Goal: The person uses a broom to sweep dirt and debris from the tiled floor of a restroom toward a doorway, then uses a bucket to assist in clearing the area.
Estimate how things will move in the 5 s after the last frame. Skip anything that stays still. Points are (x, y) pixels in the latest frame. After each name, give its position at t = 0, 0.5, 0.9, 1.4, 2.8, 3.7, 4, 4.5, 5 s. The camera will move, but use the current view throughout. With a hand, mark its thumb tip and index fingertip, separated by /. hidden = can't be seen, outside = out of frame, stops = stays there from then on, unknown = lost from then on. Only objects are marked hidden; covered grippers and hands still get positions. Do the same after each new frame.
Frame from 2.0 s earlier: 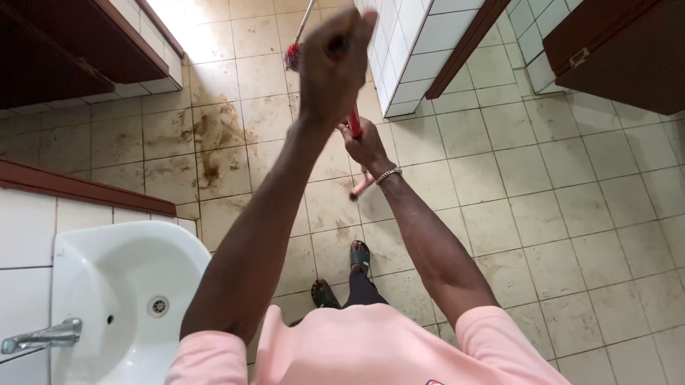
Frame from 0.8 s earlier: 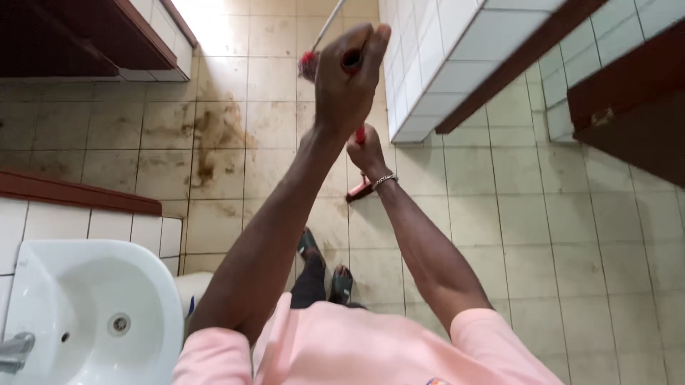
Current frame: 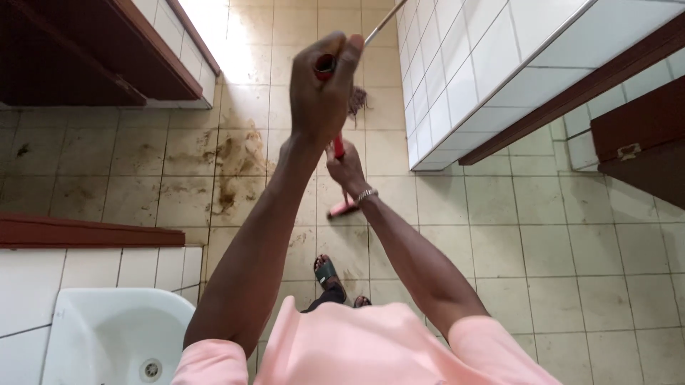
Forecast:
red-handled broom with pink head: (338, 149) (360, 114) (366, 156) (369, 87) (332, 41) outside (377, 5) (349, 23) (326, 19)
left hand: (355, 40)/(341, 79) outside/(348, 24) (372, 15)/(357, 49) outside/(348, 15) outside outside outside outside outside
right hand: (326, 144)/(325, 148) (352, 123)/(349, 124) (350, 121)/(354, 120) (367, 100)/(365, 99) (331, 61)/(329, 58) (388, 37)/(382, 38) (347, 40)/(344, 39) (328, 56)/(321, 50) (314, 57)/(306, 54)

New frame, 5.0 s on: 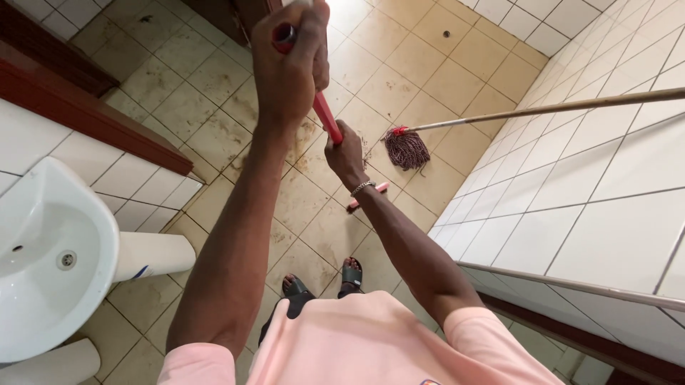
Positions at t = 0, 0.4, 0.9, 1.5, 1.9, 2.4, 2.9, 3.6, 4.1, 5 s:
red-handled broom with pink head: (331, 126) (317, 125) (260, 248) (319, 185) (319, 182) (349, 116) (258, 222) (195, 154) (258, 140) outside
left hand: (316, 9)/(312, 53) (309, 50)/(303, 91) (284, 77)/(272, 118) (297, 75)/(299, 110) (326, 40)/(318, 82) (323, 62)/(323, 98) (214, 33)/(223, 83) (81, 1)/(104, 60) outside outside
right hand: (332, 135)/(327, 128) (305, 122)/(304, 113) (246, 196)/(236, 184) (307, 161)/(298, 149) (299, 151)/(290, 137) (349, 120)/(343, 115) (248, 174)/(240, 171) (202, 169)/(196, 159) (257, 119)/(253, 104) (442, 44)/(443, 48)

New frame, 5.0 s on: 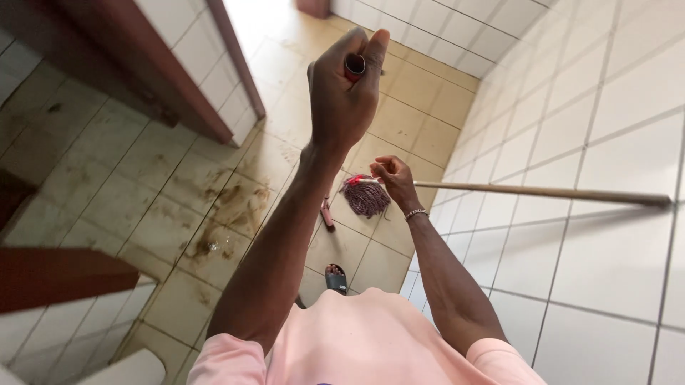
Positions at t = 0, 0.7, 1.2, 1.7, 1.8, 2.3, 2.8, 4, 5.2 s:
red-handled broom with pink head: (325, 205) (444, 135) (438, 150) (510, 274) (537, 319) outside outside (421, 317) (332, 166)
string mop with wooden handle: (471, 187) (494, 185) (454, 197) (534, 339) outside outside outside outside outside
left hand: (384, 32)/(361, 74) (474, 130)/(469, 132) (463, 152)/(453, 156) (525, 279)/(518, 279) (561, 332)/(543, 328) outside outside (513, 315)/(469, 326) (350, 93)/(320, 119)
right hand: (372, 165)/(375, 161) (531, 174)/(550, 186) (487, 170)/(467, 193) outside/(627, 342) outside outside outside (401, 286)/(402, 290) (336, 171)/(337, 164)

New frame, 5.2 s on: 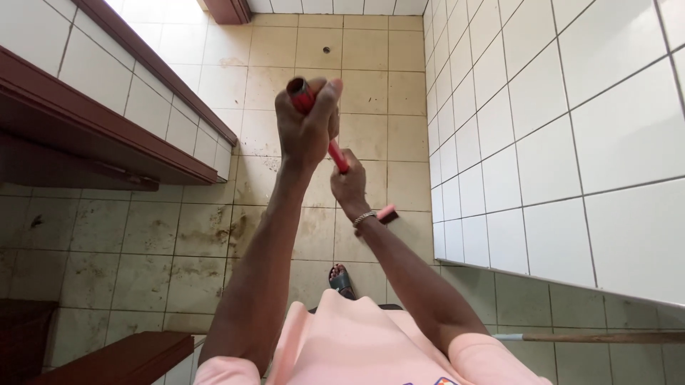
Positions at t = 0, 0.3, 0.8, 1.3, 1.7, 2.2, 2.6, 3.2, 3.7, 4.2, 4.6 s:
red-handled broom with pink head: (338, 158) (317, 131) (274, 139) (346, 118) (418, 95) (434, 38) (414, 30) outside outside outside outside
left hand: (335, 81)/(318, 118) (309, 67)/(290, 103) (256, 75)/(238, 107) (343, 36)/(324, 73) (443, 14)/(425, 40) outside outside outside outside outside outside
right hand: (339, 162)/(336, 154) (315, 132)/(310, 127) (278, 148)/(271, 147) (339, 123)/(341, 122) (406, 110)/(405, 107) (420, 61)/(416, 54) (389, 54)/(390, 50) (353, 4)/outside outside outside outside

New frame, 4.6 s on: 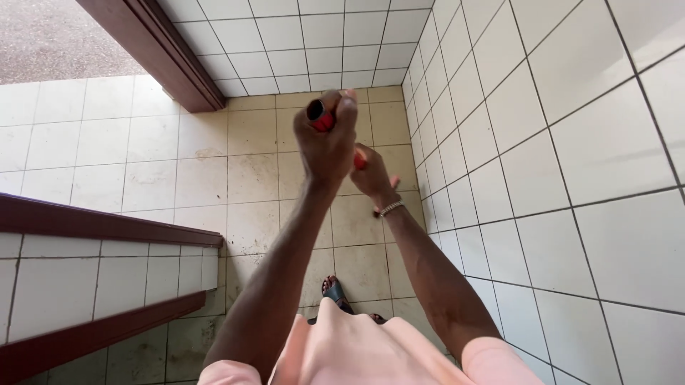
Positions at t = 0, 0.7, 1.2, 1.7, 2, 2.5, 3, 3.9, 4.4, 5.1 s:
red-handled broom with pink head: (359, 160) (345, 149) (376, 137) (403, 79) (412, 73) (415, 64) (385, 57) (383, 59) (343, 27) (298, 14)
left hand: (348, 97)/(339, 130) (340, 101)/(329, 136) (383, 91)/(370, 116) (406, 1)/(403, 35) (434, 5)/(423, 32) outside/(425, 23) outside/(395, 3) outside/(383, 18) outside outside
right hand: (348, 160)/(347, 155) (340, 152)/(338, 149) (359, 144)/(358, 137) (393, 96)/(387, 89) (382, 88)/(381, 80) (400, 82)/(394, 77) (363, 80)/(357, 73) (374, 82)/(363, 75) (326, 62)/(329, 63) (304, 54)/(306, 55)

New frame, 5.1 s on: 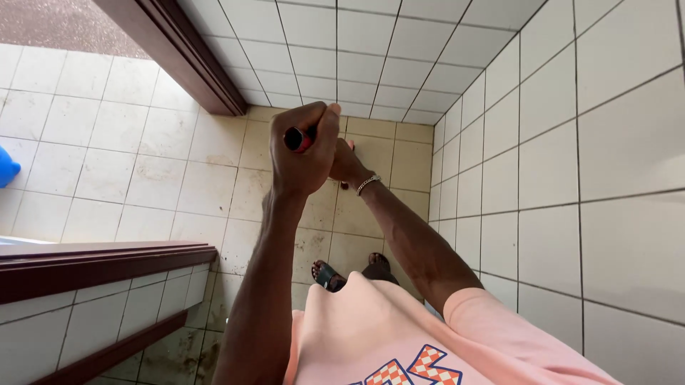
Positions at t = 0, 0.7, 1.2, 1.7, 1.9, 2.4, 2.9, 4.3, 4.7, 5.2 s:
red-handled broom with pink head: (310, 143) (434, 85) (440, 73) (374, 84) (378, 88) (328, 114) (313, 158) (268, 223) (207, 242) (177, 245)
left hand: (333, 106)/(313, 140) (472, 7)/(454, 42) (458, 1)/(453, 36) (367, 10)/(380, 46) (380, 20)/(387, 57) (312, 46)/(327, 91) (298, 98)/(313, 139) (187, 177)/(201, 204) (133, 210)/(137, 254) (92, 221)/(97, 265)
right hand: (317, 154)/(320, 153) (400, 99)/(400, 99) (419, 92)/(410, 95) (359, 100)/(354, 101) (364, 104)/(359, 107) (322, 128)/(311, 129) (303, 165)/(296, 168) (292, 215)/(288, 211) (229, 227)/(220, 223) (205, 230)/(195, 225)

